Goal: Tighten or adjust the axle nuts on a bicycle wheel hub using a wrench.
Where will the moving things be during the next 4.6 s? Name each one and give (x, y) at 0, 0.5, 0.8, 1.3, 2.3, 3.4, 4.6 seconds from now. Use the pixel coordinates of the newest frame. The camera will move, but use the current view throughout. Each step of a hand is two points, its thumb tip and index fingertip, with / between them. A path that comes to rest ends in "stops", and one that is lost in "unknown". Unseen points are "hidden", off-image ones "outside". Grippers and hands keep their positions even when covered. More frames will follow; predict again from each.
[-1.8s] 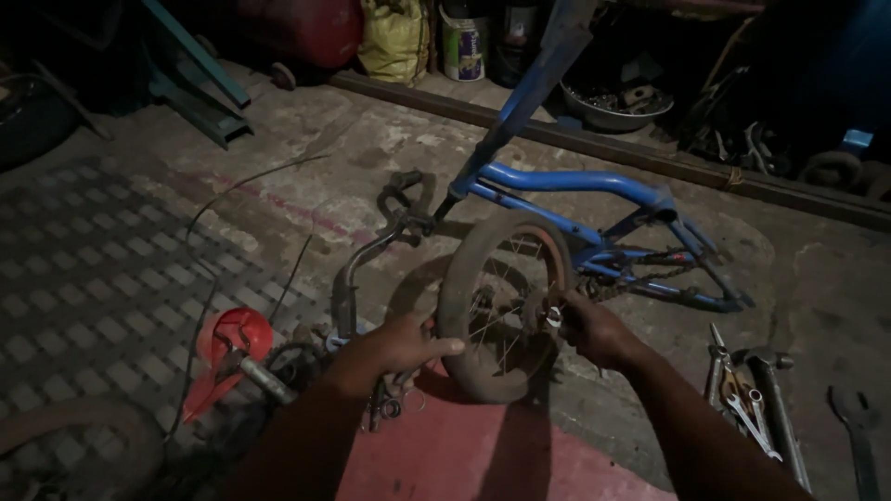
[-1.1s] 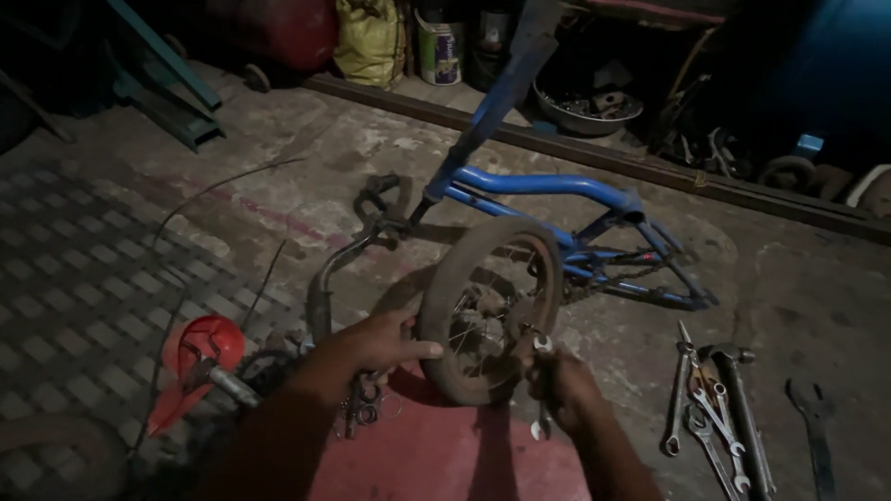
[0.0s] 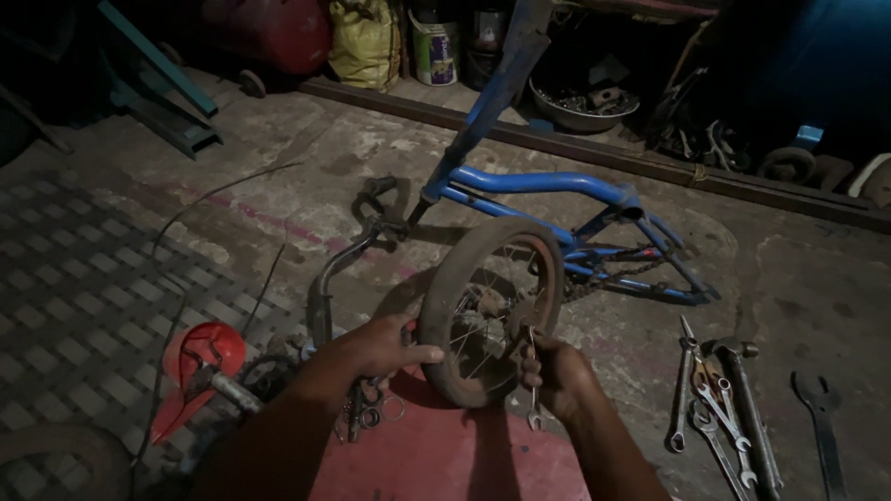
small spoked bicycle wheel: (490, 312) (492, 312) (490, 308) (481, 309) (476, 305) (480, 311) (467, 313)
silver open-ended wrench: (533, 379) (563, 319) (575, 320) (522, 380) (519, 366) (520, 378) (551, 305)
left hand: (439, 355)/(420, 331) (438, 357)/(423, 326) (433, 354)/(428, 334) (428, 353)/(412, 324) (424, 352)/(409, 330) (425, 355)/(413, 337) (415, 358)/(409, 329)
right hand: (540, 339)/(531, 336) (557, 316)/(539, 315) (569, 326)/(562, 323) (532, 341)/(520, 341) (530, 328)/(522, 323) (529, 336)/(515, 336) (546, 314)/(539, 310)

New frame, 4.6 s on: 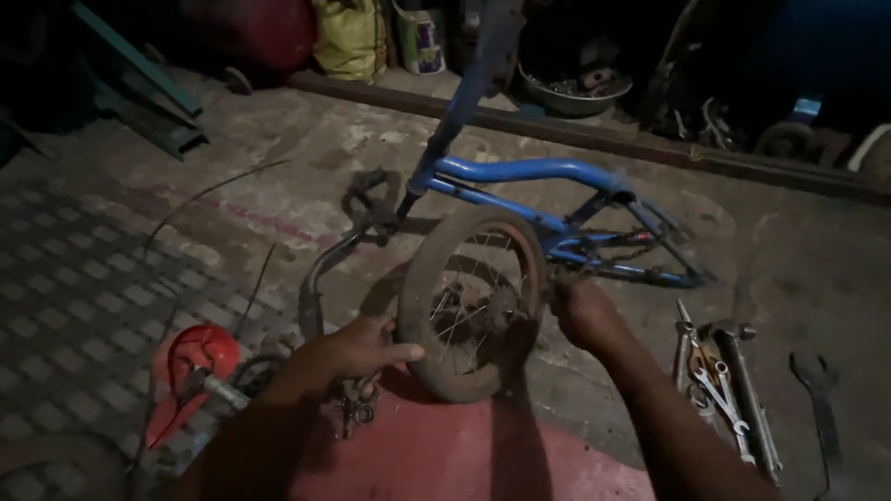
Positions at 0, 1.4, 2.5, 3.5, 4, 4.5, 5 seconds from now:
small spoked bicycle wheel: (471, 303) (473, 307) (480, 329) (450, 313) stops
silver open-ended wrench: (555, 291) (498, 352) (546, 361) (508, 399) (486, 372) (474, 370) (477, 371)
left hand: (420, 350)/(413, 322) (426, 360)/(413, 345) (411, 398)/(402, 365) (382, 412)/(371, 410) (396, 408)/(403, 369) (392, 411)/(402, 353) (392, 406)/(388, 347)
right hand: (551, 300)/(544, 297) (518, 319)/(511, 314) (523, 322)/(520, 327) (514, 362)/(504, 360) (503, 340)/(495, 333) stops

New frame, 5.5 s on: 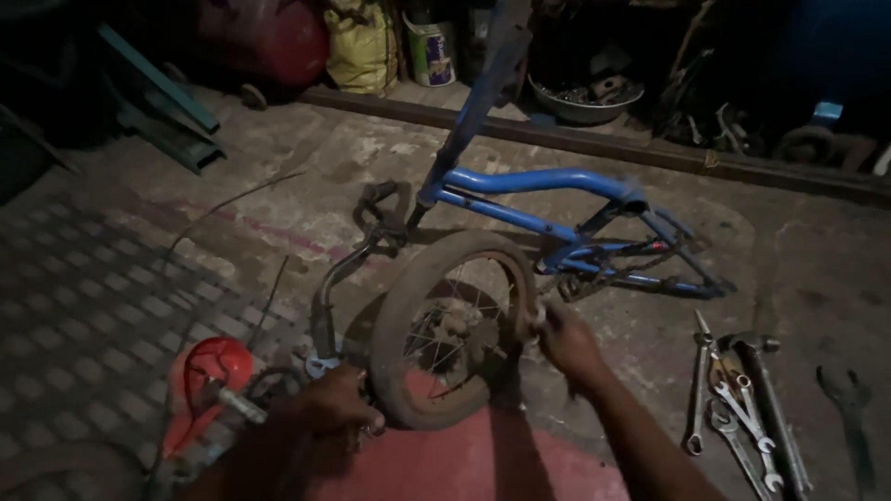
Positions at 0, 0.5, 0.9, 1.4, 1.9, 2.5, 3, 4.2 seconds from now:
silver open-ended wrench: (548, 334) (505, 405) (515, 400) (519, 401) (529, 306) (513, 406) (516, 374) (517, 382)
left hand: (379, 421)/(388, 403) (401, 414)/(403, 385) (406, 413)/(406, 392) (408, 413)/(407, 390) (411, 413)/(418, 379) (406, 411)/(406, 393) stops
right hand: (539, 319)/(527, 322) (509, 360)/(503, 358) (507, 359)/(498, 362) (511, 360)/(505, 358) (515, 312)/(516, 305) (511, 357)/(504, 368) (517, 354)/(505, 337) (508, 359)/(504, 348)

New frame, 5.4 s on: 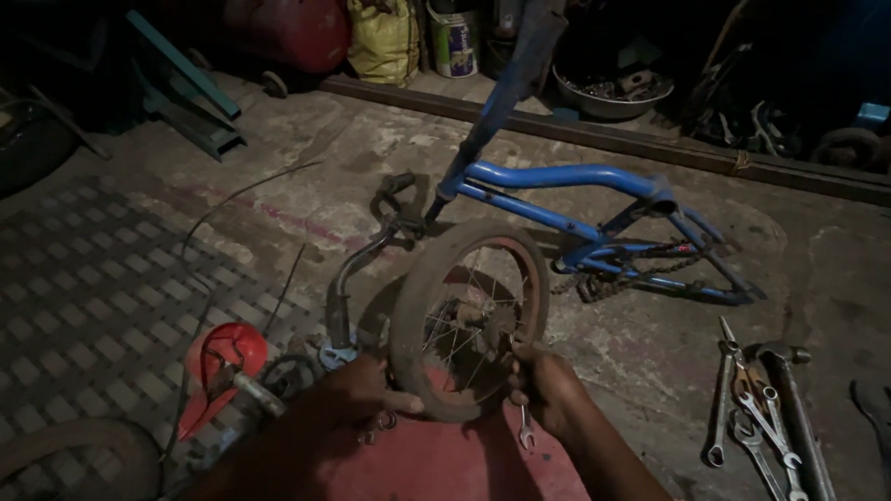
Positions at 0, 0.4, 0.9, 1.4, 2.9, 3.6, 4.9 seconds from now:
silver open-ended wrench: (522, 395) (552, 356) (533, 380) (542, 323) (530, 349) (543, 369) (549, 370)
right hand: (520, 346)/(514, 354) (548, 345)/(546, 337) (525, 353)/(515, 353) (541, 330)/(529, 316) (512, 328)/(529, 346) (534, 346)/(529, 358) (543, 337)/(535, 346)

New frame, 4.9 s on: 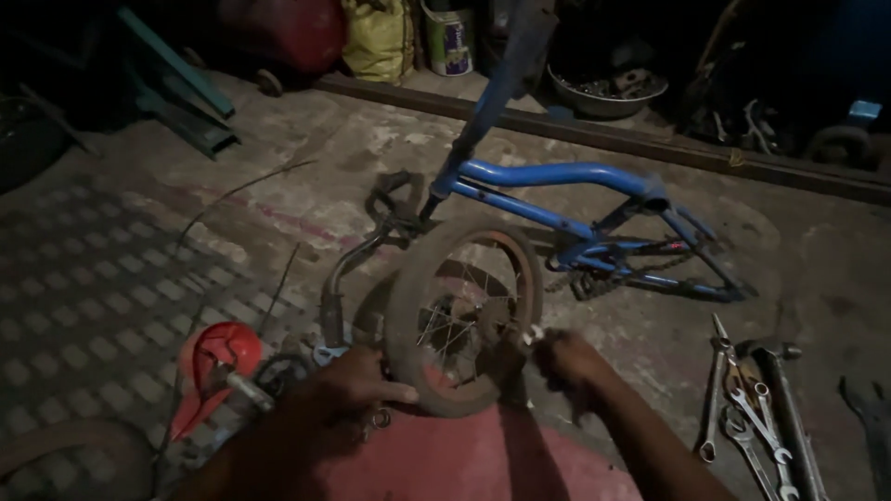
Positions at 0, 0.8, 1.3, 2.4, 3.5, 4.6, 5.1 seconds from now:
silver open-ended wrench: (553, 369) (571, 297) (534, 364) (532, 362) (522, 432) (513, 393) (521, 378)
right hand: (546, 336)/(539, 345) (544, 324)/(534, 316) (524, 332)/(540, 341) (515, 341)/(527, 330) (519, 400)/(509, 406) (526, 349)/(515, 351) (527, 352)/(516, 348)

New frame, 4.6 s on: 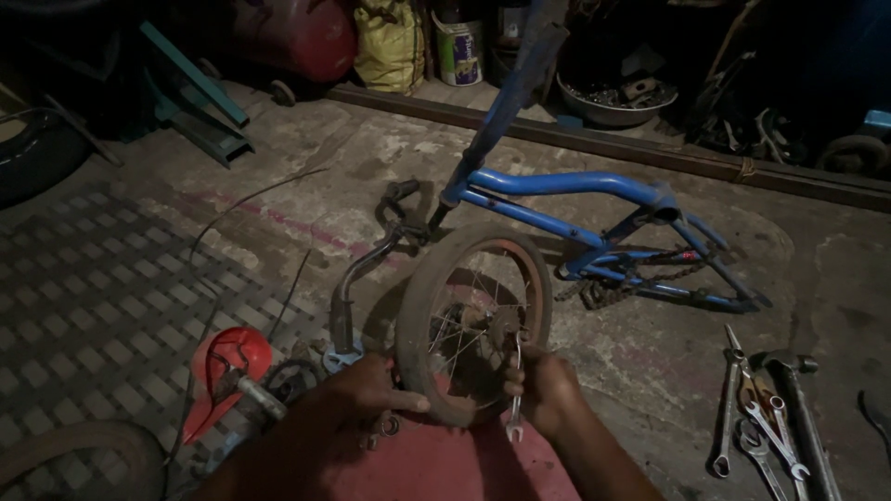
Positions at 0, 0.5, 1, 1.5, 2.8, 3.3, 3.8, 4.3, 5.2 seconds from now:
silver open-ended wrench: (517, 390) (525, 375) (563, 303) (522, 401) (554, 357) (539, 363) (549, 364) (570, 378) (560, 368)
left hand: (425, 404)/(421, 387) (424, 404)/(426, 384) (425, 404)/(430, 386) (423, 404)/(416, 384) (424, 408)/(424, 394) (428, 403)/(425, 381) (429, 407)/(422, 385) (431, 401)/(434, 374) (434, 409)/(431, 392)
right hand: (529, 346)/(519, 348) (531, 349)/(520, 345) (540, 327)/(534, 314) (529, 360)/(520, 364) (532, 328)/(541, 343) (525, 343)/(542, 328) (527, 334)/(536, 354) (534, 356)/(548, 363) (535, 335)/(539, 370)

